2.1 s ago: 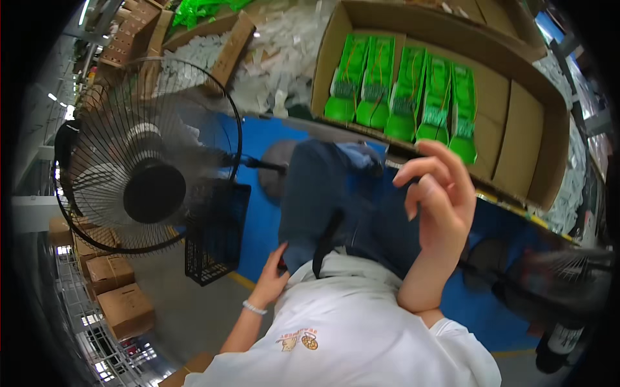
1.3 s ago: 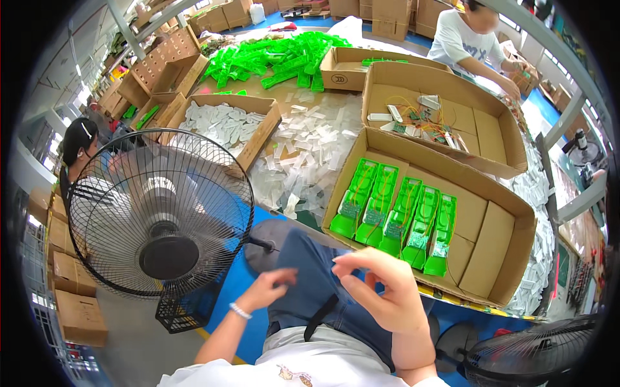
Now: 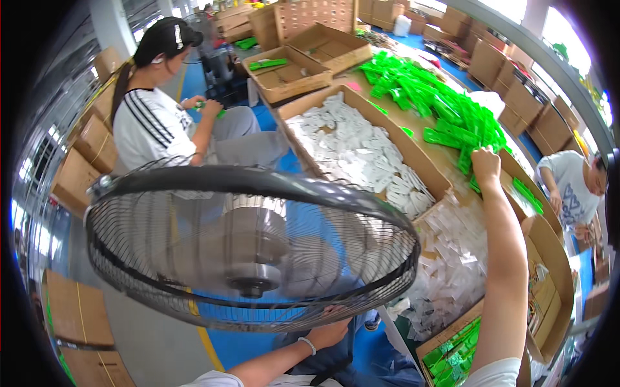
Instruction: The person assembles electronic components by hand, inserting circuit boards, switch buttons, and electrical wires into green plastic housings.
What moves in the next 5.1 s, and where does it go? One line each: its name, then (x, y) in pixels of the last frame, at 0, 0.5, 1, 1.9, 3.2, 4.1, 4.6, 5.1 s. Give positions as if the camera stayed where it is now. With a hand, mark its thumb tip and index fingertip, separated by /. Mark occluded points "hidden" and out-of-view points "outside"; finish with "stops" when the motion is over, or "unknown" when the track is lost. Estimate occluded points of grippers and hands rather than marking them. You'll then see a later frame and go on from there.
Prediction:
green plastic housing: hidden (493, 148) (500, 347) (374, 376) (455, 348) (492, 377) (480, 363) (475, 376)
circuit board with wires and battery: hidden hidden hidden (544, 290) (549, 348) outside outside outside
left hand: (347, 325)/(349, 315) (343, 329)/(350, 321) outside/(415, 372) (372, 370)/(388, 375) (451, 385)/(470, 347) outside/(496, 377) outside/(483, 367) (470, 374)/(481, 366)
right hand: (479, 159)/(479, 160) (491, 146)/(491, 129) (523, 338)/(538, 309) (550, 294)/(552, 285) (554, 355)/(561, 343) outside outside outside

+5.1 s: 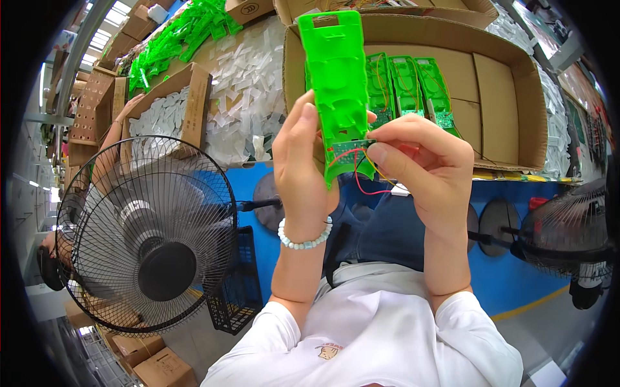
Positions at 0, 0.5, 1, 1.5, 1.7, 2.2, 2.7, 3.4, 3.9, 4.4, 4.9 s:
green plastic housing: (338, 95) (339, 94) (356, 94) (353, 94) (353, 93) (367, 91) (377, 84) (371, 86) (375, 91) (365, 93) (382, 101)
circuit board with wires and battery: (351, 152) (350, 154) (363, 150) (362, 148) (364, 150) (373, 156) (373, 147) (361, 157) (363, 165) (356, 157) (359, 160)
left hand: (300, 104)/(336, 82) (322, 153)/(303, 88) (341, 146)/(325, 93) (338, 146)/(322, 97) (339, 148)/(325, 97) (348, 156)/(338, 97) (347, 146)/(340, 83) (342, 156)/(324, 98) (342, 163)/(332, 109) (339, 155)/(323, 104) (342, 158)/(336, 109)
right hand: (376, 155)/(373, 138) (367, 151)/(373, 134) (385, 145)/(389, 130) (382, 139)/(383, 108) (382, 147)/(374, 116) (394, 152)/(387, 119) (394, 148)/(394, 108) (367, 154)/(369, 106) (370, 159)/(370, 116) (364, 150)/(361, 115) (367, 160)/(363, 115)

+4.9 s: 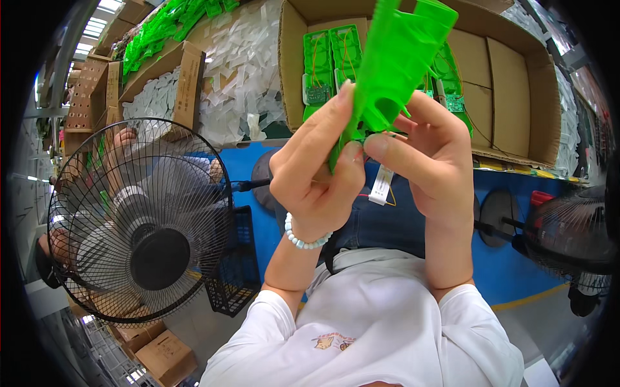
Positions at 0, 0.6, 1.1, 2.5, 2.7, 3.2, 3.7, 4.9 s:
green plastic housing: (389, 77) (367, 70) (356, 79) (295, 86) (248, 84) (351, 143) (364, 163) (344, 153)
circuit board with wires and battery: (361, 143) (363, 144) (351, 147) (311, 132) (289, 132) (341, 231) (351, 231) (346, 202)
left hand: (342, 140)/(336, 85) (336, 147)/(317, 82) (325, 149)/(316, 85) (222, 108)/(261, 40) (210, 119)/(216, 56) (318, 178)/(318, 99) (336, 184)/(350, 124) (326, 180)/(323, 150)
right hand: (371, 144)/(367, 92) (370, 157)/(362, 92) (364, 148)/(362, 97) (355, 205)/(354, 178) (357, 196)/(360, 177) (453, 139)/(477, 124) (404, 140)/(403, 102) (341, 152)/(333, 115)

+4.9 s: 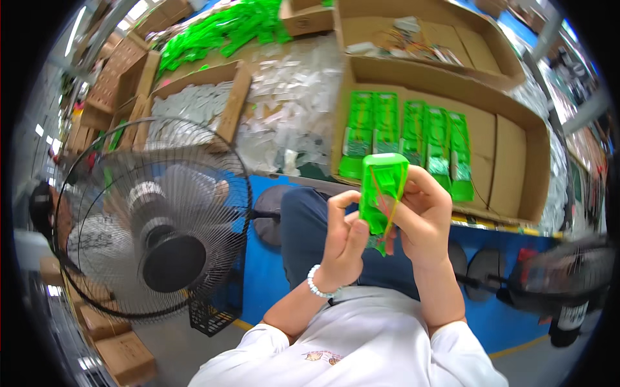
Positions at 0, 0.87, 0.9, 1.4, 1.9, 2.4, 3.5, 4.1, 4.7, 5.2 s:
green plastic housing: (381, 201) (293, 271) (292, 271) (280, 270) (274, 281) (294, 285) (504, 255) (581, 245) (579, 220) (575, 222)
circuit board with wires and battery: (376, 240) (301, 296) (301, 296) hidden hidden hidden (473, 286) (558, 279) hidden hidden
white oval switch cover: hidden hidden hidden hidden hidden hidden (525, 353) (575, 329) (571, 268) (569, 253)
left hand: (362, 221)/(360, 196) (287, 277)/(298, 267) (287, 278)/(297, 267) (272, 279)/(278, 266) (266, 286)/(271, 267) (281, 294)/(289, 263) (498, 243)/(512, 254) (588, 228)/(584, 246) (591, 204)/(590, 186) (583, 205)/(585, 186)
right hand: (381, 201)/(379, 170) (262, 72)/(261, 66) (274, 68)/(271, 60) (210, 63)/(209, 72) (176, 95)/(180, 101) (182, 16)/(190, 10) (519, 358)/(536, 345) unknown

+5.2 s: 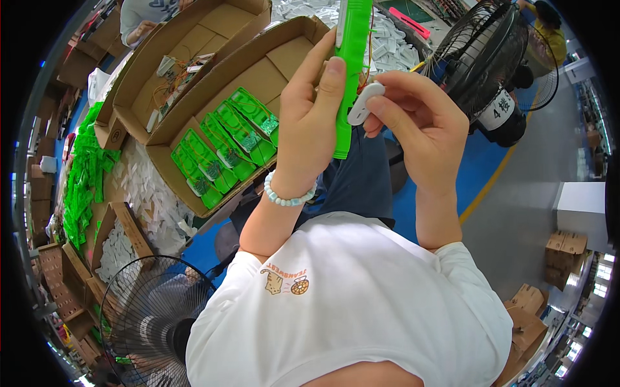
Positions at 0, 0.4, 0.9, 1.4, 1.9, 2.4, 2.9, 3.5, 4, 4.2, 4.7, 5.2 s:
green plastic housing: (352, 73) (354, 61) (304, 66) (275, 75) (273, 95) (297, 111) (239, 107) (251, 105) (299, 100) (279, 80) (275, 100) (276, 102)
circuit board with wires and battery: hidden hidden hidden hidden hidden hidden (265, 137) (318, 136) (323, 124) (294, 91) (289, 111) (287, 113)
white oval switch cover: (365, 104) (358, 100) (320, 102) (291, 106) (285, 113) (301, 135) (245, 140) (295, 147) (310, 124) (283, 92) hidden hidden
left hand: (332, 60)/(341, 33) (343, 69)/(331, 37) (282, 75)/(280, 42) (262, 81)/(260, 51) (251, 83)/(265, 55) (273, 97)/(304, 79) (202, 114)/(244, 69) (291, 156)/(275, 85) (302, 195)/(291, 172) (284, 219)/(277, 204) (195, 188)/(182, 178) (187, 191)/(173, 178)
right hand: (377, 102)/(379, 78) (365, 94)/(365, 81) (321, 100)/(328, 91) (290, 100)/(299, 94) (301, 123)/(294, 97) (310, 151)/(326, 126) (294, 160)/(307, 117) (316, 157)/(328, 109) (321, 141)/(328, 113) (293, 101)/(304, 83) (304, 116)/(309, 108) (299, 106)/(295, 96)

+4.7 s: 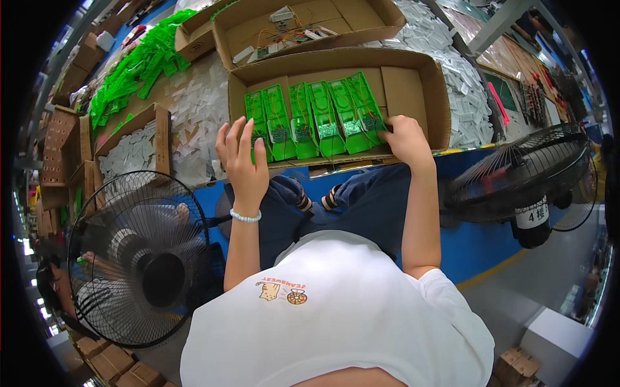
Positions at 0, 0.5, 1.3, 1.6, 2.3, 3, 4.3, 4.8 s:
green plastic housing: (348, 115) (348, 115) (348, 115) (348, 115) (348, 115) (359, 102) (350, 116) (350, 116)
left hand: (258, 138)/(251, 122) (246, 137)/(240, 117) (243, 138)/(246, 121) (231, 142)/(240, 122) (239, 141)/(249, 123) (244, 129)/(244, 119) (244, 136)/(238, 119) (246, 123)/(236, 112)
right hand: (382, 134)/(388, 130) (384, 124)/(385, 114) (385, 124)/(385, 120) (386, 130)/(386, 124) (381, 135)/(390, 135) (387, 127)/(393, 117) (403, 115)/(413, 99) (432, 112)/(452, 99)

